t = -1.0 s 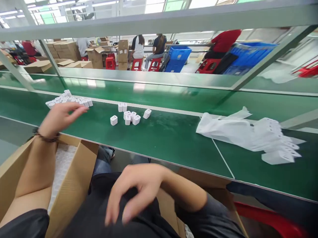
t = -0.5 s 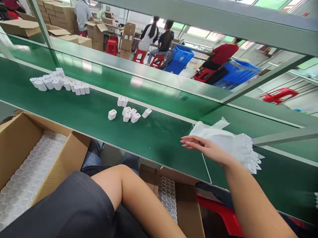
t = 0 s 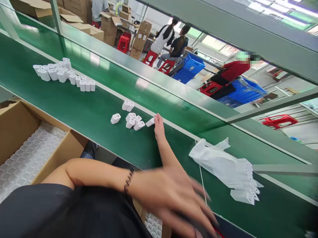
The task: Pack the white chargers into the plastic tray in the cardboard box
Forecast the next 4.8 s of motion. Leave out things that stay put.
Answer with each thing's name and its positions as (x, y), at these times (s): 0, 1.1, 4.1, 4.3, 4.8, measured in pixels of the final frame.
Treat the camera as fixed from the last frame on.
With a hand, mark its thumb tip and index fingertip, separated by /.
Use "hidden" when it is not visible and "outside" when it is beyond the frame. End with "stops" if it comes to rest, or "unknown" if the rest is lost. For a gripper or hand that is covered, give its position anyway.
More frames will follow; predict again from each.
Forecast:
white charger: hidden hidden (197, 205) (171, 154) hidden
white charger: hidden hidden (203, 219) (177, 161) (148, 136)
white charger: hidden hidden outside (185, 170) (139, 119)
white charger: hidden hidden outside (195, 182) (146, 121)
white charger: hidden hidden outside (208, 195) (154, 124)
bunch of white chargers: (133, 119) (90, 91) hidden hidden hidden
left hand: (167, 189)/(175, 178) (92, 104)/(91, 95) unknown
right hand: (154, 117)/(155, 113) (99, 75)/(91, 77) outside/(217, 215) (205, 175)/(188, 151) (149, 118)/(136, 116)

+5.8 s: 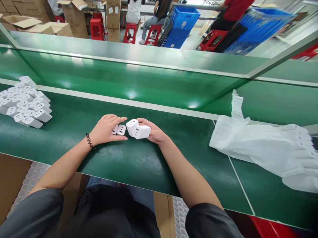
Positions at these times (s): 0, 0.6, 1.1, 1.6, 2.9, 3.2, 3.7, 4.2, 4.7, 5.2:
white charger: (121, 130) (121, 132) (121, 131) (121, 133) (121, 136) (121, 136) (121, 135) (120, 138) (119, 142) (121, 143)
white charger: (132, 126) (129, 133) (129, 134) (129, 134) (130, 138) (129, 138) (130, 138) (131, 140) (131, 143) (131, 143)
white charger: (142, 132) (142, 136) (144, 126) (147, 127) (138, 139) (137, 141) (138, 139) (140, 141) stops
left hand: (127, 138)/(126, 120) (130, 141)/(130, 127) (128, 141)/(128, 125) (128, 140)/(128, 128) (127, 142)/(125, 133) (127, 140)/(125, 133) (127, 141)/(126, 132) (123, 144)/(126, 136) (120, 149)/(122, 138) (119, 145)/(125, 136)
right hand: (139, 130)/(134, 122) (140, 133)/(137, 130) (146, 129)/(139, 118) (142, 131)/(138, 120) (130, 144)/(128, 134) (130, 141)/(127, 133) (130, 141)/(128, 133) (130, 148)/(130, 137) (131, 151)/(130, 139) (131, 150)/(129, 140)

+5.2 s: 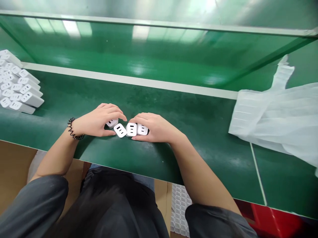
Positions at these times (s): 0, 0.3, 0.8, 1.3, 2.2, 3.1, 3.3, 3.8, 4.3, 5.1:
white charger: hidden (103, 116) (106, 115) (103, 129) (107, 141) (102, 141) stops
white charger: (112, 122) (112, 121) (111, 121) (105, 119) (109, 130) (112, 141) stops
white charger: (120, 130) (120, 131) (120, 131) (120, 131) (121, 136) (123, 140) stops
white charger: (132, 130) (131, 130) (131, 131) (130, 130) hidden hidden hidden (127, 136) (129, 134) (132, 132)
left hand: (118, 132)/(125, 122) (111, 130)/(117, 109) (108, 127)/(116, 110) (101, 136)/(112, 114) (115, 149)/(111, 122) (108, 156)/(103, 122) (109, 149)/(109, 123) (110, 149)/(111, 124) stops
right hand: (132, 138)/(130, 126) (131, 139)/(128, 125) (129, 140)/(125, 123) (129, 140)/(124, 123) (117, 145)/(115, 128) (120, 149)/(115, 132) (120, 147)/(114, 132) (121, 149)/(116, 130) (124, 149)/(120, 130) (130, 142)/(132, 127)

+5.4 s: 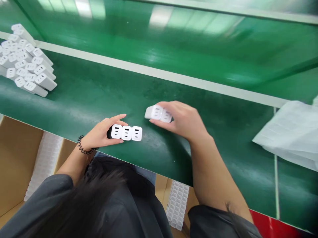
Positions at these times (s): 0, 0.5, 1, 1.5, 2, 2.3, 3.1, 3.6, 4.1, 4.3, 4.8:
white charger: (155, 112) (182, 96) (163, 105) (166, 102) (179, 93) (177, 91) stops
white charger: (166, 116) (189, 102) (174, 111) (176, 108) (186, 100) (184, 98) stops
left hand: (122, 140)/(126, 116) (122, 141)/(126, 116) (122, 139)/(125, 115) (122, 139)/(125, 115) (122, 140)/(126, 116) (122, 140)/(126, 119) (123, 141)/(126, 128) (122, 140)/(125, 126) (123, 144)/(123, 126) (123, 144)/(123, 127) (124, 141)/(126, 127)
right hand: (152, 119)/(157, 107) (171, 102)/(182, 92) (162, 109)/(164, 97) (163, 105)/(169, 94) (171, 99)/(183, 84) (168, 97)/(187, 77) (127, 140)/(126, 128) (131, 137)/(129, 126) (130, 138)/(130, 126) stops

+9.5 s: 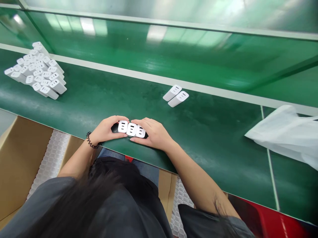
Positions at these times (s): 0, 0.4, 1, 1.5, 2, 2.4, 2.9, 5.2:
white charger: (123, 126) (122, 127) (122, 127) (122, 127) (122, 127) (121, 127) (140, 95) hidden
left hand: (127, 135)/(128, 122) (127, 135)/(129, 122) (128, 135)/(129, 123) (128, 134)/(129, 123) (128, 135)/(128, 122) (128, 135)/(128, 122) (145, 105)/(146, 92) unknown
right hand: (130, 138)/(131, 123) (130, 137)/(132, 124) (131, 135)/(132, 125) (132, 134)/(131, 124) (133, 133)/(133, 122) (133, 133)/(134, 122) (136, 138)/(137, 121) unknown

